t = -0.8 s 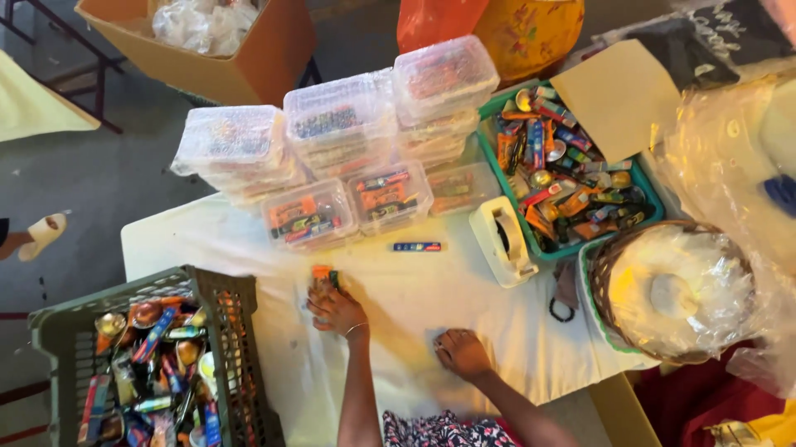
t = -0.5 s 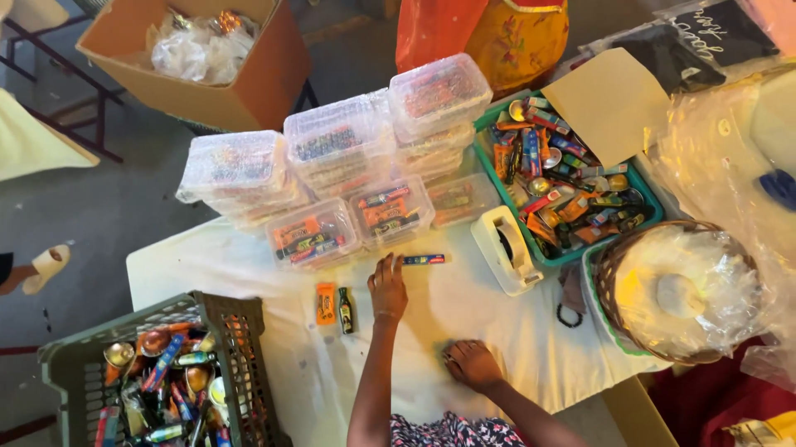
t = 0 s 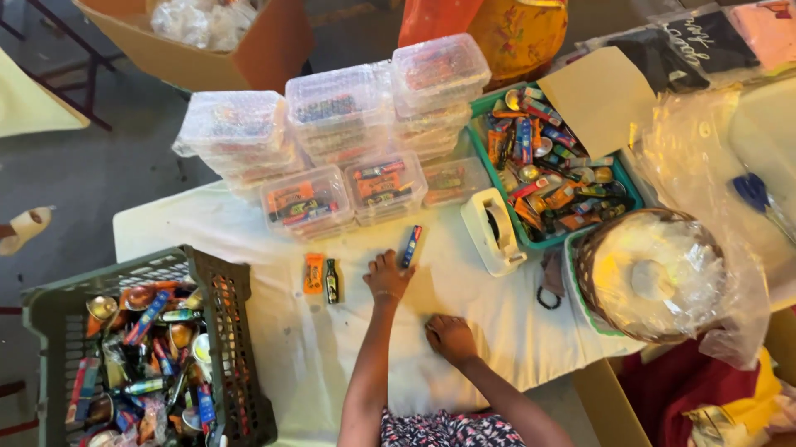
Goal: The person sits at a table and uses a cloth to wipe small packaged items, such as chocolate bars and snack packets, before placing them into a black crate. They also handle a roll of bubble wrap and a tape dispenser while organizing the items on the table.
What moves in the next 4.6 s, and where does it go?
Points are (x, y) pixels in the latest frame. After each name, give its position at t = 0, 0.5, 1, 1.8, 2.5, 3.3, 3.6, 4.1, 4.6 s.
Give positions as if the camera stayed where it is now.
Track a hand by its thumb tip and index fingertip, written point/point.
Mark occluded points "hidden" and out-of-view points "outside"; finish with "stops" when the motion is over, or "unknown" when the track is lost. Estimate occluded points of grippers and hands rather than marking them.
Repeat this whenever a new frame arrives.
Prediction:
blue wrapped candy bar: (410, 246) (408, 317) (422, 302) (416, 310) (435, 305) (423, 314) (433, 304) (420, 312) (418, 312)
small brownish wiping cloth: hidden (427, 335) (432, 339) (429, 285) (473, 257) (428, 289) (460, 265) (437, 288) (442, 287)
left hand: (416, 268)/(393, 254) (406, 333)/(393, 320) (417, 319)/(409, 306) (407, 321)/(407, 308) (419, 325)/(414, 312) (415, 320)/(408, 316) (415, 318)/(409, 321) (415, 321)/(409, 310) (412, 322)/(406, 311)
right hand: (428, 331)/(431, 328) (421, 340)/(422, 332) (430, 345)/(425, 337) (430, 314)/(421, 285) (471, 271)/(471, 251) (444, 293)/(438, 294) (471, 275)/(466, 266) (431, 311)/(428, 284) (432, 306)/(434, 280)

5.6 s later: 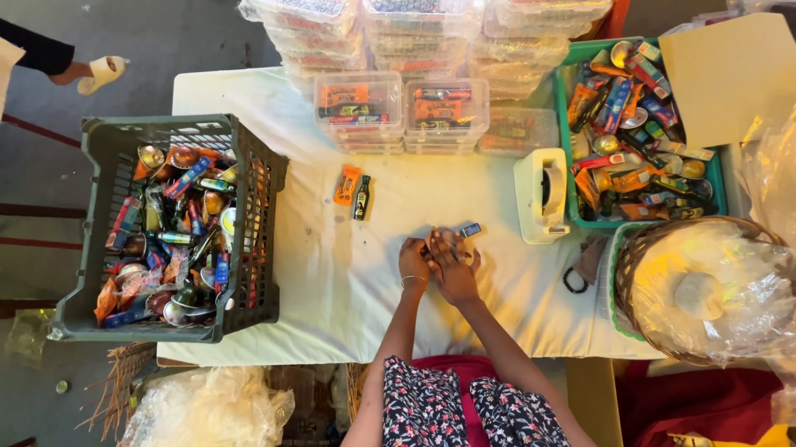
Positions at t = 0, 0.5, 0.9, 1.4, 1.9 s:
blue wrapped candy bar: (459, 235) (440, 243) (440, 245) (434, 245) (434, 240)
small brownish wiping cloth: (453, 245) (467, 228) (463, 236) (467, 238) (460, 237)
right hand: (431, 264)/(431, 240) (457, 243)/(466, 222) (447, 251)/(452, 227) (451, 258)/(454, 240) (447, 259)/(452, 236)

